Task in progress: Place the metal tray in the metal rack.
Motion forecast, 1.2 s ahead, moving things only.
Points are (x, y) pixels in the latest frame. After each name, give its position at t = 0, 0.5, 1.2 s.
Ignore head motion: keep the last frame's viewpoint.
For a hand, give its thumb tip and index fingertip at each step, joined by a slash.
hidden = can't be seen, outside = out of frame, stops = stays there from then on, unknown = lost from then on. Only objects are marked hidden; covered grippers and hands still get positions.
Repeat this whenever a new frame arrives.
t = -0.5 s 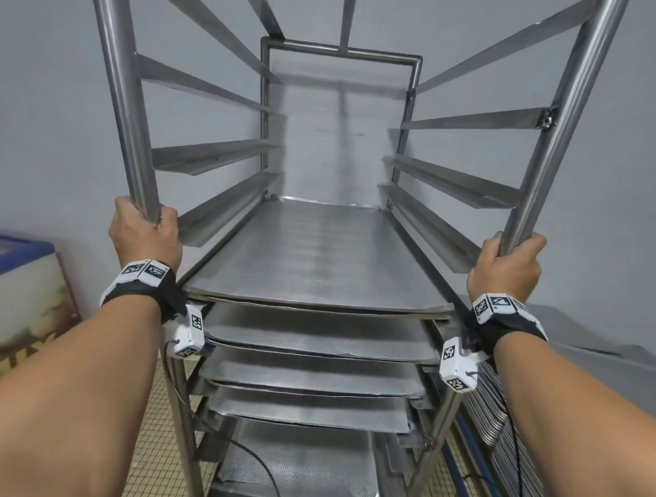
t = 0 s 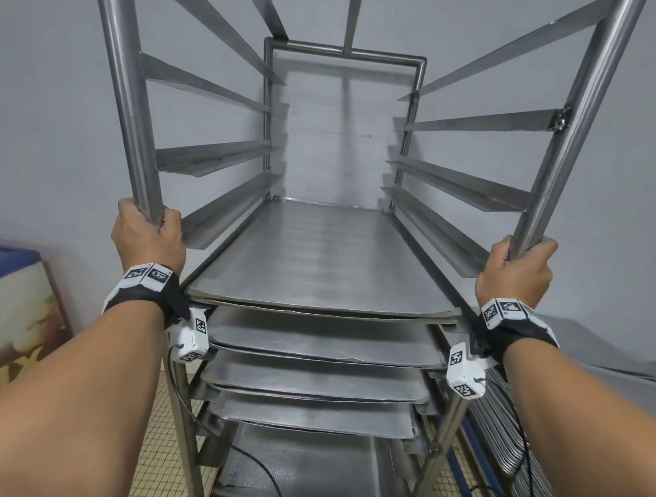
tall metal tray rack: (328, 259) (324, 240) (329, 235)
left hand: (160, 207)/(150, 215) (181, 194)/(170, 201) (185, 194)/(175, 202)
right hand: (519, 239)/(530, 247) (487, 223)/(498, 229) (481, 220)/(492, 226)

